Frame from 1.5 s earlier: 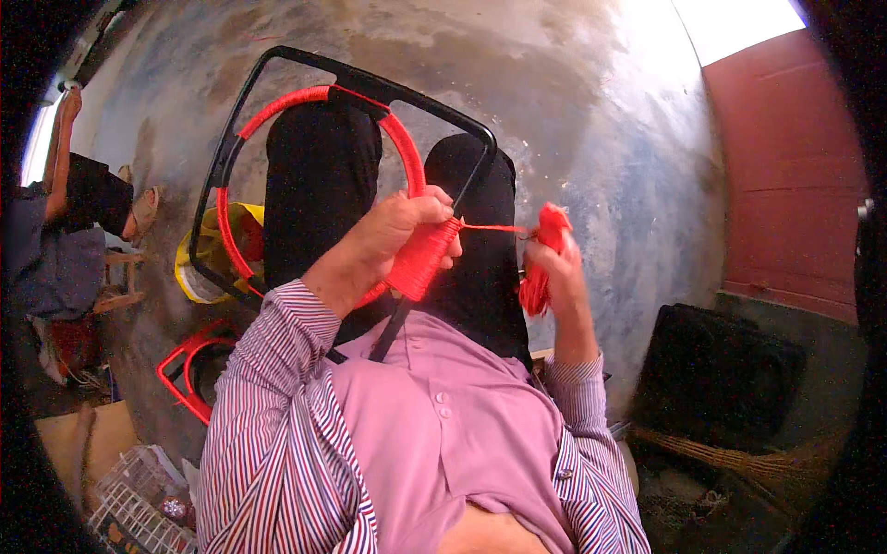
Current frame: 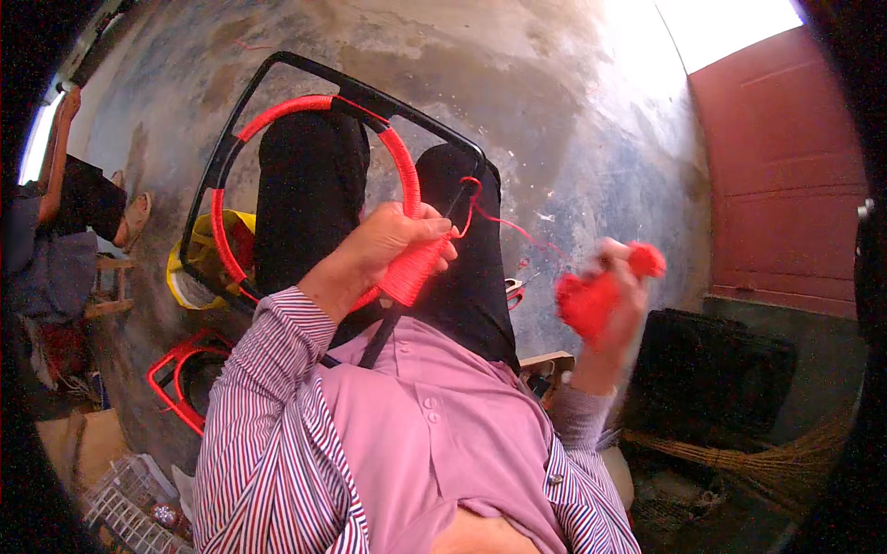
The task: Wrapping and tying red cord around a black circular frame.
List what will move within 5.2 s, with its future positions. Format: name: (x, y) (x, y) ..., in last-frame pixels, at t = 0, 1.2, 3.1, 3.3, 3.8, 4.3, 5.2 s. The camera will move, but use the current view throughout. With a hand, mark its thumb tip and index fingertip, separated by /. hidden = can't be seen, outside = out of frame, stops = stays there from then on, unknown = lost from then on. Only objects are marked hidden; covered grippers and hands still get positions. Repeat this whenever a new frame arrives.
black metal frame with red-wrapped ring: (324, 208) (344, 171) (329, 162) (319, 173) (324, 174) (318, 173) (316, 174)
bundle of red cord: (601, 294) (473, 185) (580, 310) (558, 300) (467, 150) (427, 129) (475, 232)
left hand: (447, 220)/(447, 232) (442, 197)/(442, 197) (429, 157)/(434, 169) (417, 165)/(421, 170) (400, 165)/(398, 131) (397, 151)/(433, 157) (429, 181)/(427, 196)
right hand: (615, 264)/(619, 246) (479, 188)/(477, 116) (569, 281)/(576, 288) (546, 277)/(558, 284) (467, 153)/(472, 130) (443, 200)/(456, 166) (459, 223)/(464, 207)

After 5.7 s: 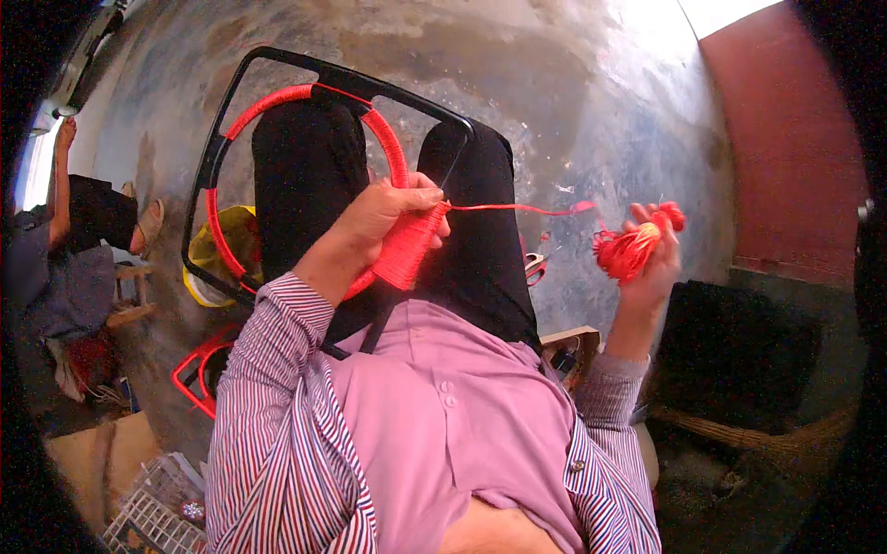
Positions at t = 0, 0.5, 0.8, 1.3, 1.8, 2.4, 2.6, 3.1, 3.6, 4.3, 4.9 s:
black metal frame with red-wrapped ring: (316, 198) (325, 205) (334, 206) (321, 199) (310, 200) (299, 195) (300, 192) (302, 196) (305, 201) (312, 192) (305, 192)
bundle of red cord: (636, 244) (478, 207) (486, 176) (576, 279) (578, 277) (461, 168) (432, 131) (567, 279) (642, 372) (460, 173) (530, 270)
left hand: (436, 187)/(434, 196) (453, 218)/(450, 226) (467, 225)/(463, 228) (441, 195)/(440, 206) (427, 185)/(433, 183) (397, 166)/(412, 138) (395, 160)/(443, 156) (435, 198)/(432, 211) (427, 175)/(431, 186) (446, 206)/(444, 213) (427, 178)/(426, 190)
right hand: (649, 220)/(642, 202) (486, 205)/(514, 131) (472, 182)/(475, 148) (588, 259)/(564, 239) (598, 247)/(585, 242) (479, 118)/(486, 102) (496, 172)/(498, 163) (610, 242)/(587, 213) (684, 353)/(670, 318) (461, 172)/(469, 108) (539, 256)/(531, 254)

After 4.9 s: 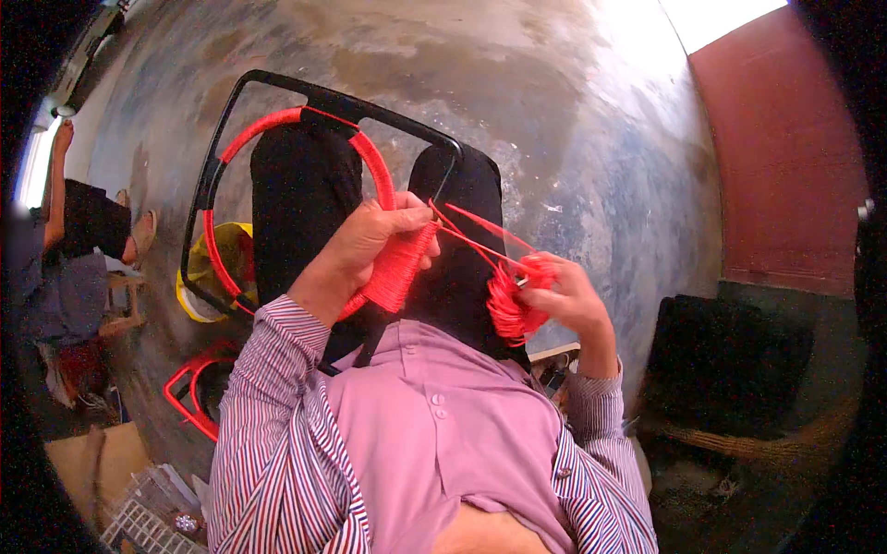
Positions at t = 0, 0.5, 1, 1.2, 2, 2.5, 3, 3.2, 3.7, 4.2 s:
bundle of red cord: (520, 295) (576, 359) (465, 165) (427, 186) (644, 317) (509, 284) (554, 267) (476, 284) (480, 178) (611, 321)
left hand: (426, 209)/(424, 219) (408, 197)/(421, 202) (389, 198)/(380, 160) (398, 196)/(400, 156) (429, 221)/(434, 229) (431, 211)/(435, 224) (428, 216)/(429, 226) (435, 225)/(435, 235) (453, 238)/(453, 243) (425, 210)/(429, 216)
right hand: (528, 282)/(521, 279) (571, 329)/(571, 337) (478, 188)/(486, 159) (422, 190)/(418, 160) (670, 301)/(667, 271) (496, 279)/(504, 249) (567, 258)/(552, 229) (462, 268)/(467, 212) (490, 192)/(491, 157) (649, 309)/(630, 286)

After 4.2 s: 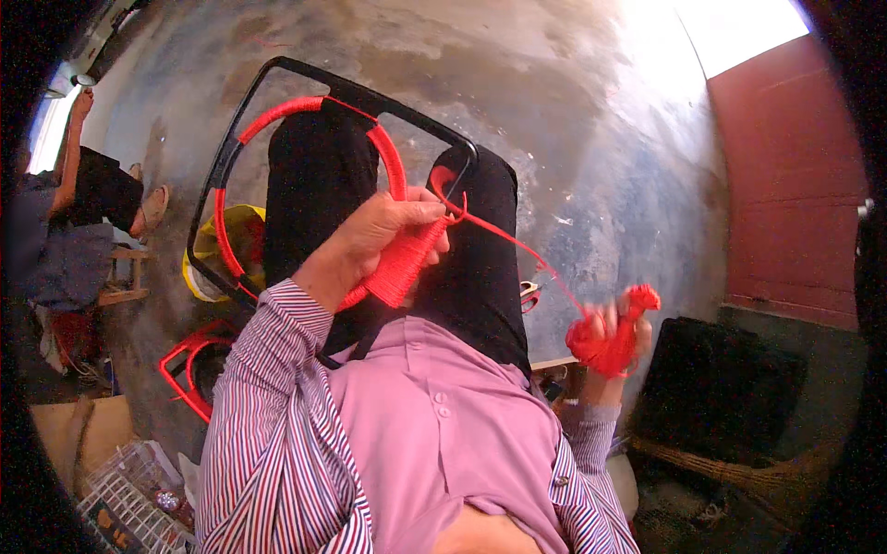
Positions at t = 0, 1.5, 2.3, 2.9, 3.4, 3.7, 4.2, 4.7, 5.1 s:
black metal frame with red-wrapped ring: (319, 206) (319, 206) (313, 210) (309, 210) (323, 205) (314, 203) (300, 206) stops
bundle of red cord: (611, 335) (465, 197) (506, 287) (486, 313) (457, 201) (481, 215) (529, 305) (551, 357) (554, 251)
left hand: (437, 207)/(441, 214) (397, 191)/(433, 194) (434, 212)/(438, 223) (424, 214)/(423, 220) (443, 234)/(444, 236) (435, 217)/(436, 221) (412, 198)/(415, 203) (412, 188)/(421, 192) (414, 198)/(427, 194)
right hand: (650, 327)/(633, 301) (491, 226)/(500, 213) (479, 267)/(488, 263) (483, 319)/(468, 284) (434, 204)/(443, 162) (491, 234)/(505, 208) (522, 312)/(520, 287) (554, 330)/(558, 336) (563, 232)/(566, 217)

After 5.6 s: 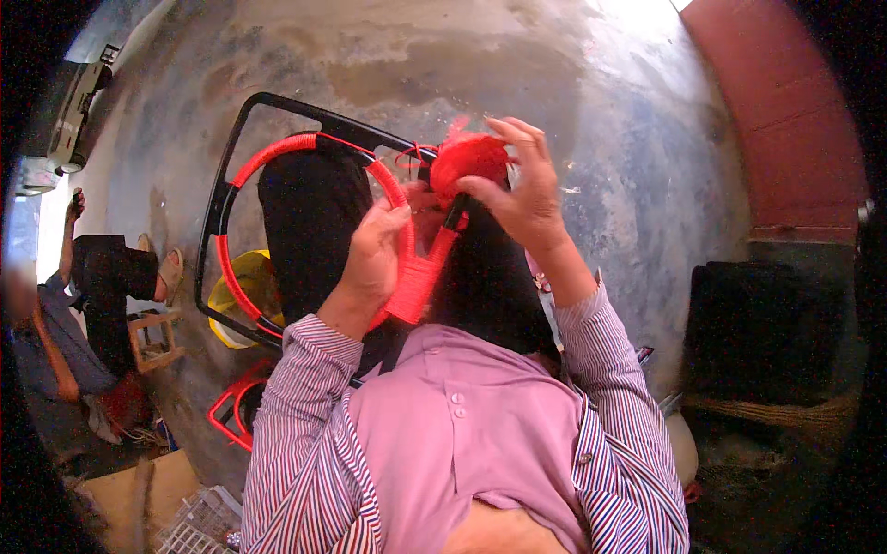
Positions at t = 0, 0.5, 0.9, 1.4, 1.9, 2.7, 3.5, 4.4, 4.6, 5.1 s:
black metal frame with red-wrapped ring: (323, 238) (330, 238) (319, 236) (312, 248) (297, 250) (369, 160) (455, 178) (446, 192) (446, 192) (452, 200)
bundle of red cord: (464, 166) (506, 205) (597, 256) (525, 296) (639, 320) (674, 318) (679, 329) (475, 188) (459, 167) (582, 294)
left hand: (405, 204)/(424, 179) (416, 209)/(443, 199) (429, 225)/(442, 218) (456, 236)/(458, 224) (412, 194)/(427, 198) (557, 243)/(539, 232) (470, 170)/(467, 176) (445, 153)/(444, 163) (454, 161)/(453, 175) (461, 165)/(462, 183)
right hand: (465, 184)/(482, 136) (544, 214)/(544, 191) (603, 223)/(608, 201) (520, 281)/(525, 262) (641, 302)/(645, 283) (700, 298)/(695, 279) (729, 330)/(716, 293) (472, 200)/(475, 166) (473, 212)/(470, 177) (607, 287)/(574, 274)

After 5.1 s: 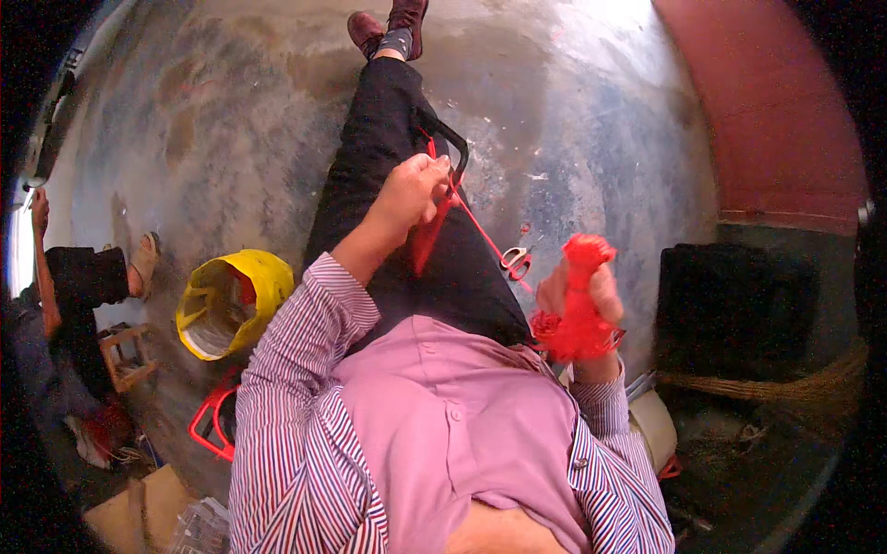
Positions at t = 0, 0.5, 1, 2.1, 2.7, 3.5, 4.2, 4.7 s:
black metal frame with red-wrapped ring: (438, 197) (425, 181) (448, 129) (447, 172) (441, 180) (442, 180) (445, 179) (438, 187)
bundle of red cord: (579, 299) (583, 259) (463, 196) (580, 372) (580, 264) (540, 232) (529, 196) (569, 322)
left hand: (446, 158)/(446, 178) (429, 149)/(431, 147) (469, 193)/(469, 158) (456, 185)/(452, 168) (451, 197)/(449, 173) (442, 153)/(445, 145) (454, 132)/(456, 152) (446, 168)/(445, 167)
right hand: (605, 292)/(571, 278) (604, 233)/(587, 232) (492, 200)/(457, 209) (583, 359)/(555, 351) (615, 223)/(576, 212) (550, 226)/(523, 201) (538, 191)/(525, 161) (571, 312)/(564, 313)

